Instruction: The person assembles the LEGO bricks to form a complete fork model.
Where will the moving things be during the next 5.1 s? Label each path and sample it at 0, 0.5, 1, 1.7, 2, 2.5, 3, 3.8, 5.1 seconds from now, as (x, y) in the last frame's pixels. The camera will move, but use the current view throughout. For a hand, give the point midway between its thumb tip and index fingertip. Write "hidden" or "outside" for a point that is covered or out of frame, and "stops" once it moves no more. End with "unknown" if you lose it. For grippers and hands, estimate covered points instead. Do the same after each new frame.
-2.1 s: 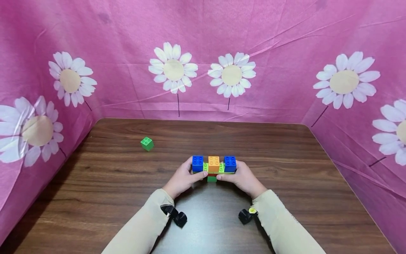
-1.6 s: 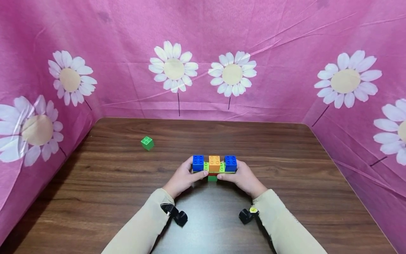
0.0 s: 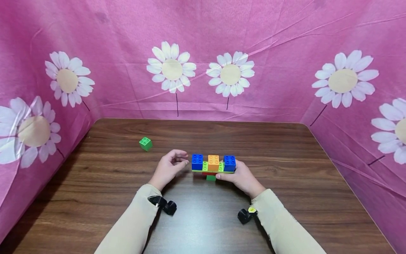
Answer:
green square LEGO brick: (146, 144) (146, 144) (146, 144) (146, 144) (146, 143) (150, 144) (158, 147) (176, 155) (203, 173)
left hand: (190, 159) (173, 149) (156, 145) (144, 144) (144, 144) (149, 145) (156, 148) (176, 156) (204, 174)
right hand: (221, 172) (221, 172) (221, 172) (221, 171) (221, 171) (221, 171) (223, 169) (226, 165) (224, 165)

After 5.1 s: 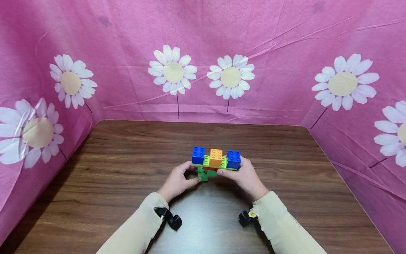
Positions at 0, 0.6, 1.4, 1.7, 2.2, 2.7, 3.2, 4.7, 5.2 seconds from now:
multicolored LEGO fork assembly: (216, 162) (212, 165) stops
green square LEGO brick: (202, 174) (205, 179) (208, 182) (208, 183) (208, 183) (208, 184) (208, 184) (208, 185) (208, 192)
left hand: (204, 175) (207, 177) (210, 177) (210, 177) (211, 178) (211, 178) (208, 177) (195, 166) (196, 161)
right hand: (224, 167) (221, 170) (219, 171) (217, 171) (217, 172) (217, 173) (221, 170) (234, 164) (236, 161)

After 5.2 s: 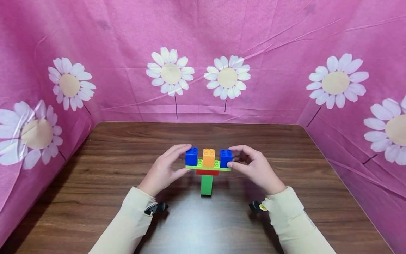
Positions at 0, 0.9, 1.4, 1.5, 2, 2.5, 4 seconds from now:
green square LEGO brick: (206, 190) (211, 195) stops
right hand: (233, 159) (232, 158) (232, 164) stops

